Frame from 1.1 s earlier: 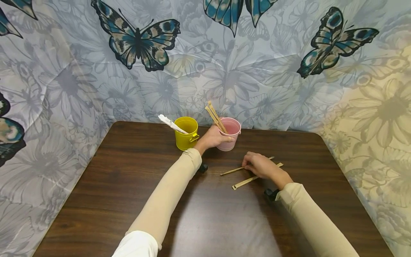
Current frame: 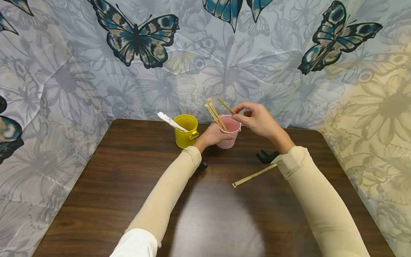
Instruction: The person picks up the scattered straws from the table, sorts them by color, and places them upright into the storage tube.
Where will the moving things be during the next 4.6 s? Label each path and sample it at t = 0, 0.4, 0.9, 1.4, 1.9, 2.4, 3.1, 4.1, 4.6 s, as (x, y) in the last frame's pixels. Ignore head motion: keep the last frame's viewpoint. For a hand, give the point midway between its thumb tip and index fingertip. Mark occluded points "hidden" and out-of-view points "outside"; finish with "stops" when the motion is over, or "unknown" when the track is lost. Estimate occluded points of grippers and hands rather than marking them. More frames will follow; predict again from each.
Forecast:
thin tan paper-wrapped straw: (235, 114) (227, 112) (220, 126) (218, 124) stops
tan paper-wrapped straw with dark end mark: (257, 174) (257, 174) (257, 174) (257, 174) (257, 174) (256, 175) (253, 169) (240, 122) (226, 113)
right hand: (238, 116) (229, 112) (226, 121) (238, 134) (253, 161) (259, 175) (255, 170) (242, 123) (229, 112)

